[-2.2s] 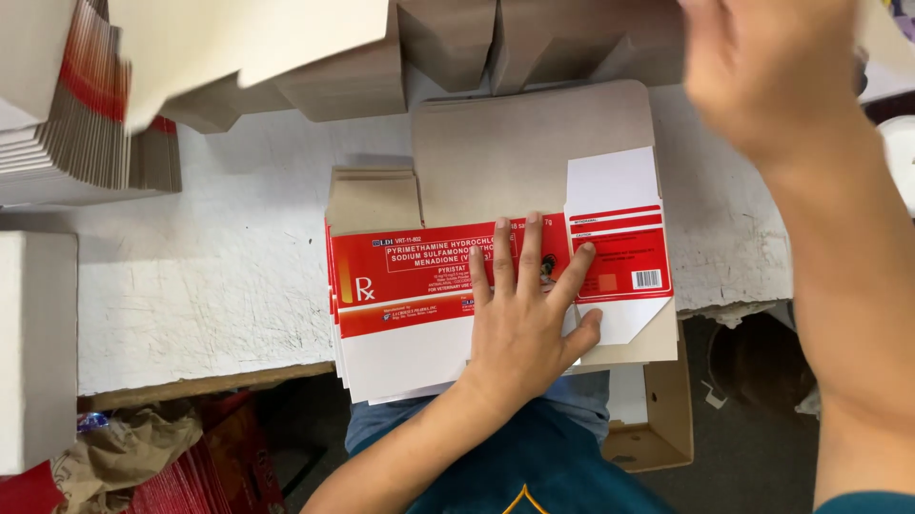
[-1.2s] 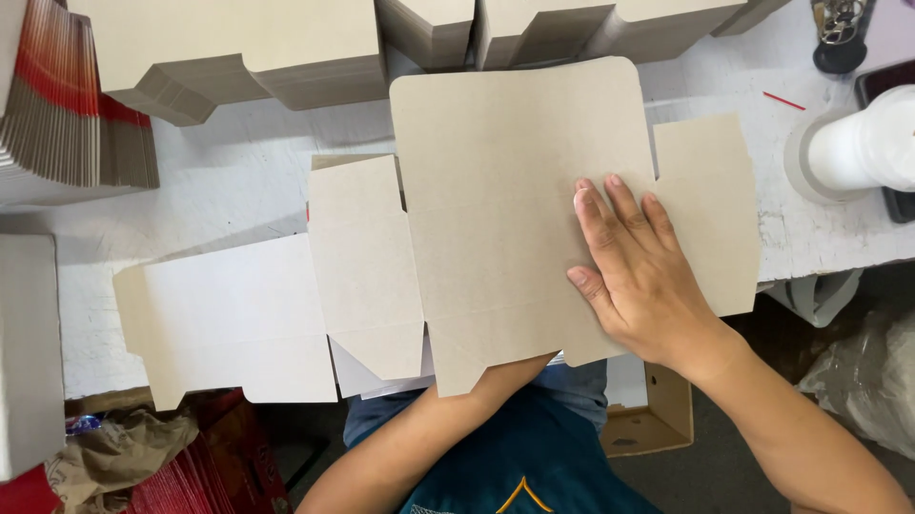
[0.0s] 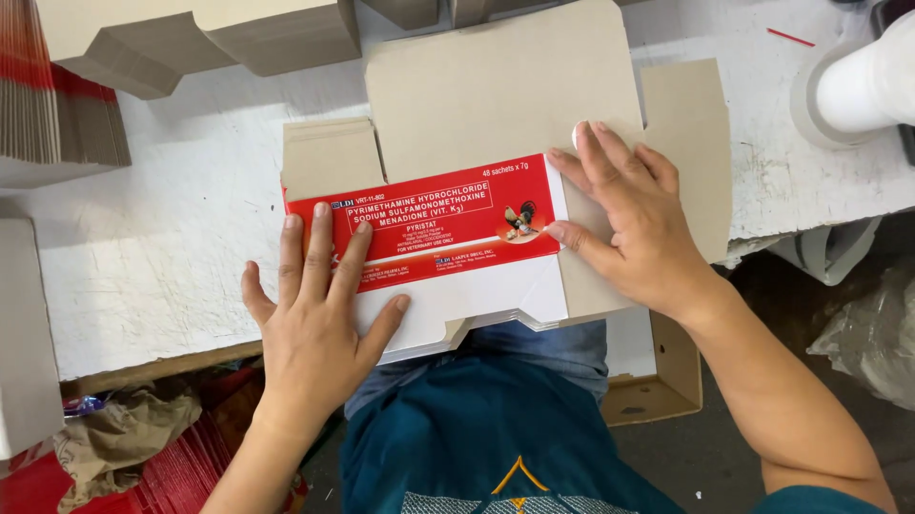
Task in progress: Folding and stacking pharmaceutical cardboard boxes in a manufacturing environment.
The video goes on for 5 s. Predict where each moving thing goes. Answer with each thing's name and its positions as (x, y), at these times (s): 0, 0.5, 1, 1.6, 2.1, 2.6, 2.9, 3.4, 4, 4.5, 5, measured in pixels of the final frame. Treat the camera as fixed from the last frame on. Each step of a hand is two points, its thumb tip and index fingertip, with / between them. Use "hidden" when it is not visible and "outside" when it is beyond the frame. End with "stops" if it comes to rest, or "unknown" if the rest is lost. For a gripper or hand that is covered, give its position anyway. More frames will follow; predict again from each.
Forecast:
red and white medicine carton: (486, 207) (486, 208) (483, 204) (481, 196) (471, 199) (470, 194) (468, 198) (477, 200) (460, 220) hidden hidden
red and white medicine carton: outside outside outside outside outside outside outside outside (339, 60) (443, 212) (428, 214)
left hand: (401, 302)/(360, 230) (421, 368)/(383, 251) (426, 361)/(389, 258) (428, 360)/(388, 260) (420, 359)/(384, 259) (422, 360)/(384, 256) (567, 291)/(550, 202) (588, 276)/(572, 197) (576, 274)/(562, 207) (556, 276)/(555, 246) (266, 343)/(292, 288)
right hand: (550, 232)/(584, 125) (599, 205)/(574, 156) (591, 188)/(559, 166) (682, 235)/(635, 212) (592, 214)/(591, 136) (582, 219)/(605, 135) (582, 212)/(600, 133) (593, 3)/outside (652, 120)/(591, 61) (562, 228)/(580, 133) (563, 211)/(585, 118)

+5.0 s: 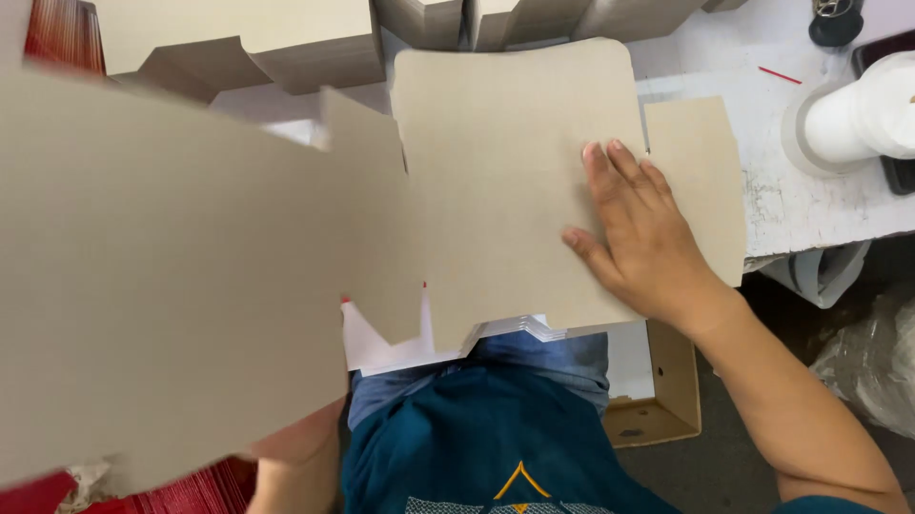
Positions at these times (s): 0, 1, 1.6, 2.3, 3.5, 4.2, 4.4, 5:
red and white medicine carton: (443, 228) (492, 217) (493, 218) (496, 218) (486, 208) (476, 213) (483, 206) (483, 209)
left hand: (287, 346)/(313, 295) (422, 363)/(390, 265) (424, 374)/(396, 282) (422, 368)/(398, 286) (431, 370)/(394, 288) (592, 280)/(582, 201) (591, 277)/(578, 201) (449, 160)/(422, 95)
right hand: (571, 229)/(593, 144) (600, 220)/(614, 126) (606, 210)/(566, 191) (624, 266)/(583, 249) (593, 237)/(624, 157) stops

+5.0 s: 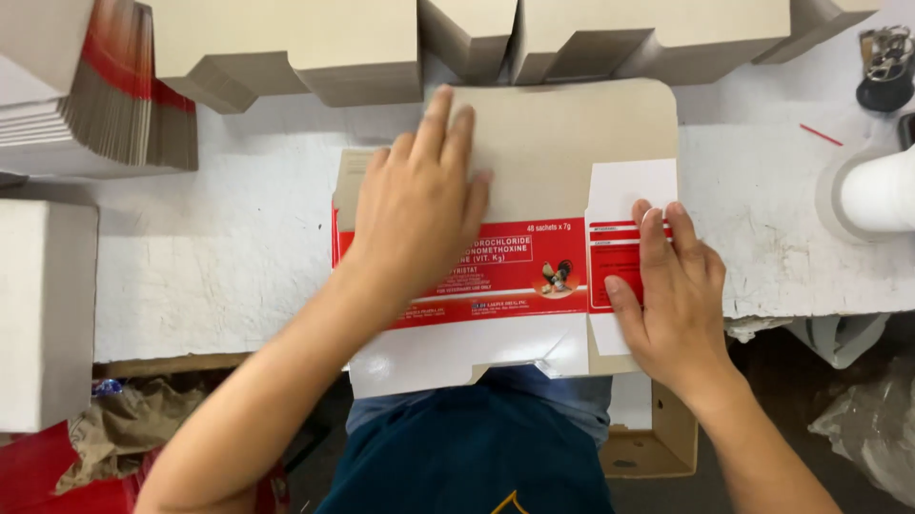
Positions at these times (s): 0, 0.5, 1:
left hand: (482, 191)/(462, 125) (480, 204)/(473, 113) (449, 325)/(393, 243)

